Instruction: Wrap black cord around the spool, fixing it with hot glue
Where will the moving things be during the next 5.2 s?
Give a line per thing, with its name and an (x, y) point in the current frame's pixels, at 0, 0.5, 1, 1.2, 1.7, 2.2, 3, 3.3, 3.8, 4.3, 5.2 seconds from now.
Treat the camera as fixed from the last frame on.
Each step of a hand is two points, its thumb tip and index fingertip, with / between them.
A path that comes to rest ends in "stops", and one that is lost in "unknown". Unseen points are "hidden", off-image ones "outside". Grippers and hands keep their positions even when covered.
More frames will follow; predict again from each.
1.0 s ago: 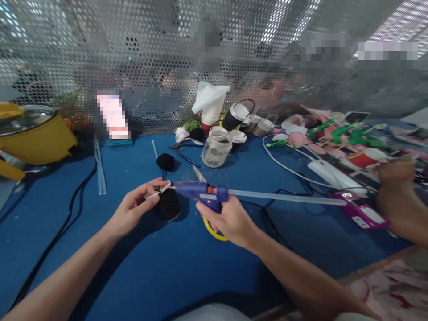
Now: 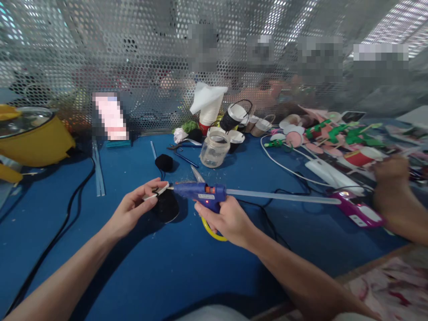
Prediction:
blue hot glue gun: (205, 192) (204, 192) (204, 192) (204, 193) (204, 186) (212, 181) (223, 138) (228, 138) stops
white spool wrapped in black cord: (167, 204) (166, 204) (165, 205) (166, 204) (166, 204) (166, 204) (165, 205) (166, 206) (164, 211) (172, 216) (171, 219)
left hand: (158, 197)/(153, 205) (157, 196)/(153, 205) (157, 197)/(154, 204) (157, 197)/(153, 205) (157, 198)/(151, 206) (157, 197)/(152, 204) (157, 199)/(151, 205) (160, 201)/(154, 209) (163, 205)/(161, 211) stops

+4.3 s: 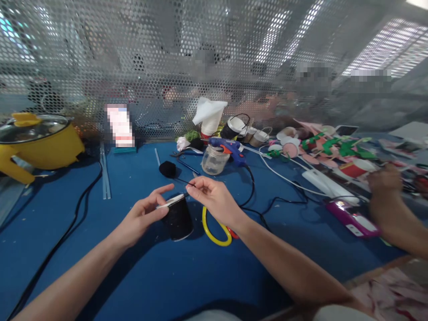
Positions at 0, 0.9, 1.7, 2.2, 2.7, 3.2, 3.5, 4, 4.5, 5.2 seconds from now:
left hand: (169, 206)/(166, 214) (168, 205)/(165, 213) (167, 208)/(165, 215) (164, 208)/(163, 214) (166, 205)/(167, 207) (178, 213)/(177, 211) (177, 213)/(175, 215) (175, 212)/(175, 216) (175, 212)/(172, 219) (175, 210)/(170, 219)
right hand: (189, 189)/(194, 194) (191, 193)/(199, 201) (189, 194)/(194, 200) (189, 195)/(195, 200) (188, 199)/(194, 201) (181, 205)/(188, 210) stops

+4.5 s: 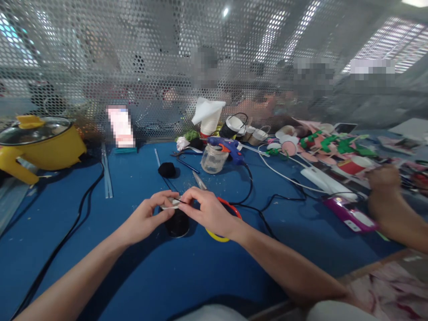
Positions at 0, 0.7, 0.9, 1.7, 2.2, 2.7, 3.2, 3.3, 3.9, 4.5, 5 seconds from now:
blue hot glue gun: (227, 146) (227, 146) (227, 146) (227, 146) (227, 146) (228, 144) (216, 183) (214, 192) (204, 203) (202, 205) (202, 207)
white spool wrapped in black cord: (177, 219) (177, 219) (176, 219) (177, 213) (177, 208) (177, 207) stops
left hand: (175, 209)/(172, 216) (175, 207)/(171, 216) (174, 208)/(170, 216) (173, 208)/(169, 214) (172, 203)/(168, 211) (172, 204)/(166, 213) (172, 204)/(168, 211) (171, 203)/(168, 209) (171, 201)/(170, 204) (170, 202)/(167, 205) (170, 203)/(166, 206)
right hand: (181, 205)/(187, 209) (181, 205)/(187, 209) (179, 204)/(185, 209) (169, 191)/(171, 194) (228, 131)/(229, 138) (221, 146)/(226, 151) (211, 200)/(206, 201) (207, 205)/(208, 211) (197, 212)/(202, 217) (197, 213)/(200, 213) (197, 212)/(199, 212)

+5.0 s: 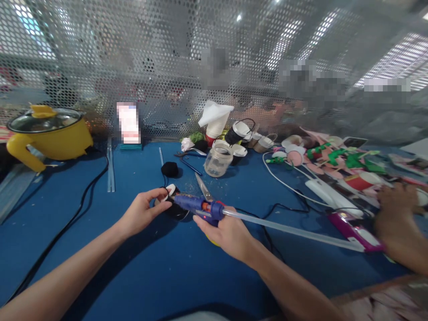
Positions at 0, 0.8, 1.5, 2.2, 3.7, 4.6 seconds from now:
blue hot glue gun: (203, 208) (205, 205) (208, 198) stops
right hand: (197, 213)/(199, 213) (198, 212)/(202, 217) (201, 207)/(207, 219) (201, 209)/(208, 223) (201, 211)/(208, 223) (200, 211)/(205, 220)

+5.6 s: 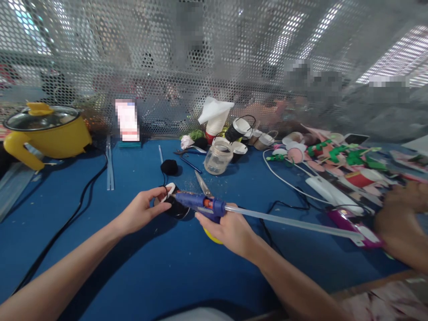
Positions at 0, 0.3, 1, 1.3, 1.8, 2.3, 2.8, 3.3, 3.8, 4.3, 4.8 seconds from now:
blue hot glue gun: (204, 205) (205, 200) (207, 197) (207, 196) (205, 203) (206, 192) (221, 168) (228, 147) stops
white spool wrapped in black cord: (176, 202) (177, 202) (177, 202) (177, 202) (176, 203) (177, 201) (176, 201) (175, 201) (178, 205) (177, 204) (183, 214)
left hand: (171, 201)/(164, 207) (171, 201)/(166, 206) (171, 202)/(165, 207) (171, 202)/(165, 207) (172, 202)/(169, 204) (172, 202)/(166, 206) (171, 201)/(164, 205) (171, 202)/(168, 205) (175, 208)/(171, 209) (174, 211)/(179, 205) (177, 216)/(180, 215)
right hand: (197, 215)/(201, 219) (199, 210)/(205, 220) (201, 207)/(210, 219) (200, 206)/(209, 220) (198, 212)/(202, 219) (199, 201)/(206, 213) (216, 178)/(220, 178) (225, 140)/(226, 152) (174, 181)/(180, 190) (174, 180)/(173, 187) (191, 190)/(188, 189)

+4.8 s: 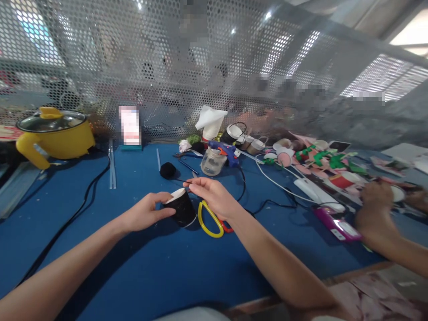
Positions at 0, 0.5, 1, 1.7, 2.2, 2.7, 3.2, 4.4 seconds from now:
blue hot glue gun: (226, 150) (226, 150) (226, 150) (226, 150) (226, 150) (226, 150) (224, 149) (206, 205)
white spool wrapped in black cord: (182, 208) (185, 216) (185, 221) (182, 221) (181, 217) (182, 210) (179, 204) (175, 203)
left hand: (177, 209)/(179, 210) (178, 216)/(181, 218) (175, 218)/(178, 222) (181, 211)/(182, 213) (182, 208)/(182, 209) (179, 204)/(174, 208) (176, 202)/(170, 207) (171, 198)/(165, 202)
right hand: (189, 185)/(187, 185) (194, 189)/(194, 192) (191, 195)/(194, 199) (186, 200)/(188, 203) (186, 201)/(188, 204) (210, 176)/(210, 177) (216, 151)/(222, 156) (197, 217)/(204, 228)

